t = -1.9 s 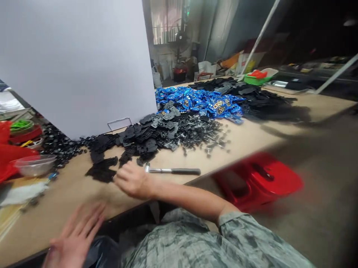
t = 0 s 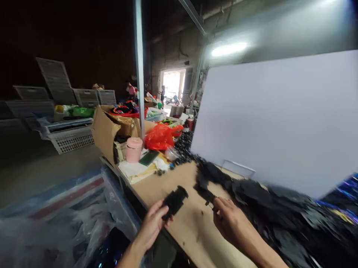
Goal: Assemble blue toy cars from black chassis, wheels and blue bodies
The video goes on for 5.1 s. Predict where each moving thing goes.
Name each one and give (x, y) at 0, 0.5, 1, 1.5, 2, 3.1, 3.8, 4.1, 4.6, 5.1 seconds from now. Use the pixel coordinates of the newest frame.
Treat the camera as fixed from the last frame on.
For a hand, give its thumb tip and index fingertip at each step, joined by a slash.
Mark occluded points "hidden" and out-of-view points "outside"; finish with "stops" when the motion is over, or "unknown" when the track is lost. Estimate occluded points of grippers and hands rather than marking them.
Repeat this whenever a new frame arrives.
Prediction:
black toy car chassis: (174, 203) (202, 233) outside outside outside outside outside outside outside outside
metal axle with black wheels: hidden (230, 260) outside outside outside hidden outside outside outside outside
left hand: (172, 206)/(170, 200) (184, 227)/(183, 221) (219, 253)/(215, 250) outside outside outside outside outside outside outside
right hand: (215, 208)/(213, 212) (240, 264)/(233, 256) outside outside outside outside outside outside outside outside

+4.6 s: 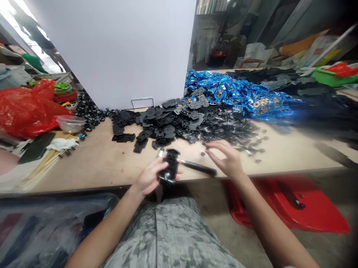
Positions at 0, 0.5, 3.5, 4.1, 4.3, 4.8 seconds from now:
black toy car chassis: (169, 167) (171, 171) (149, 177) (145, 186) hidden hidden
metal axle with black wheels: (166, 179) (169, 184) (153, 189) hidden hidden hidden
metal axle with black wheels: (205, 147) (173, 162) (146, 167) hidden hidden hidden
shiny blue toy car body: hidden hidden (203, 152) (151, 179) (149, 177) (147, 176)
left hand: (171, 162)/(175, 156) (174, 168)/(175, 160) (139, 167)/(153, 165) (140, 163)/(148, 163) (139, 163)/(150, 160) (138, 164)/(154, 161)
right hand: (206, 151)/(204, 147) (185, 168)/(177, 162) (209, 174)/(208, 174) (163, 197)/(151, 200) (161, 195)/(148, 198) (158, 196)/(142, 198)

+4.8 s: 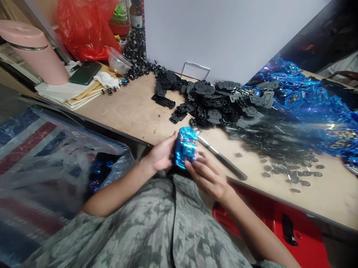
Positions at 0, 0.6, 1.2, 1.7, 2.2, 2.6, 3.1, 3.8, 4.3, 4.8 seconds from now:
shiny blue toy car body: (186, 147) (187, 149) (187, 148) (187, 148) (187, 150) (187, 149) (187, 147) (191, 150) (199, 149) (200, 150)
left hand: (178, 132)/(196, 137) (180, 133)/(199, 140) (177, 131)/(199, 135) (178, 131)/(199, 136) (177, 131)/(199, 137) (179, 131)/(200, 136) (193, 136)/(199, 139) (201, 156)/(199, 148) (189, 137)/(206, 141) (188, 142)/(208, 146)
right hand: (191, 170)/(182, 165) (192, 172)/(186, 171) (192, 170)/(186, 167) (192, 170)/(188, 169) (193, 172)/(186, 172) (191, 174)/(184, 168) (190, 172)/(182, 164) (201, 162)/(208, 144) (194, 170)/(194, 158) (195, 169)/(191, 162)

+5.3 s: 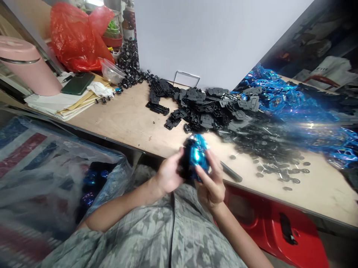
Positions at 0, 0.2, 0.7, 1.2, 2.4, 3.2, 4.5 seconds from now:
black toy car chassis: (186, 162) hidden hidden hidden (187, 142) (184, 145) hidden
shiny blue toy car body: (197, 156) (193, 156) (192, 155) (194, 154) (202, 138) (193, 141) (193, 139)
left hand: (182, 148)/(198, 149) (184, 147)/(198, 149) (181, 145)/(199, 148) (193, 148)/(201, 148) (184, 137)/(198, 137) stops
right hand: (197, 175)/(194, 168) (193, 177)/(186, 170) (191, 176)/(183, 169) (191, 175)/(183, 168) (208, 157)/(208, 146) (196, 161)/(188, 150) (195, 160)/(188, 151)

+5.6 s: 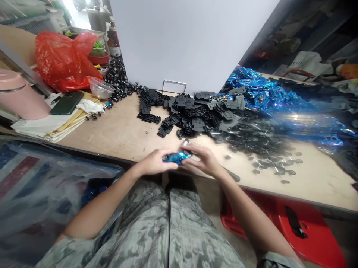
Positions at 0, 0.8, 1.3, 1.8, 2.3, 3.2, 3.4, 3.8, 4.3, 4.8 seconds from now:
shiny blue toy car body: (177, 157) (178, 158) (180, 159) (180, 151) (185, 160) (183, 159) (184, 158) (181, 155) (180, 149) (193, 167)
left hand: (178, 167)/(181, 155) (181, 161)/(177, 158) (181, 159)/(177, 159) (181, 158)/(178, 149) (181, 164)/(187, 155) (182, 163)/(183, 158) (182, 163)/(184, 158) (182, 160)/(181, 154) (186, 155)/(182, 148) (192, 176)/(194, 162)
right hand: (183, 161)/(181, 146) (183, 164)/(181, 158) (184, 164)/(182, 158) (189, 169)/(187, 162) (188, 164)/(187, 157) (188, 162)/(185, 156) (187, 162)/(186, 154) (187, 160)/(186, 154) (190, 162)/(189, 157) (204, 174)/(200, 166)

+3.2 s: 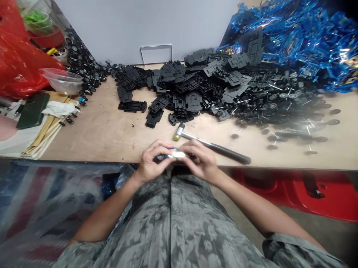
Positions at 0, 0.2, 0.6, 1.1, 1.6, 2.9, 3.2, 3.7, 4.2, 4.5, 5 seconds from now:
shiny blue toy car body: (175, 154) (176, 152) (172, 150) (167, 145) (182, 172) (188, 180) (187, 180) (185, 188) (183, 183) (185, 185) (192, 182)
left hand: (175, 159)/(175, 153) (175, 158)/(176, 153) (174, 155)/(173, 148) (175, 153)/(172, 141) (185, 177)/(185, 161) (186, 188)/(192, 174) (186, 186)/(189, 175) (184, 196)/(188, 176) (185, 193)/(189, 171) (188, 195)/(193, 173) (192, 191)/(196, 171)
right hand: (182, 156)/(176, 151) (181, 157)/(177, 148) (181, 154)/(178, 148) (182, 159)/(182, 151) (194, 185)/(188, 175) (193, 192)/(193, 185) (194, 190)/(194, 189) (199, 200)/(193, 193) (197, 195)/(194, 186) (200, 195)/(194, 189) (204, 193)/(200, 190)

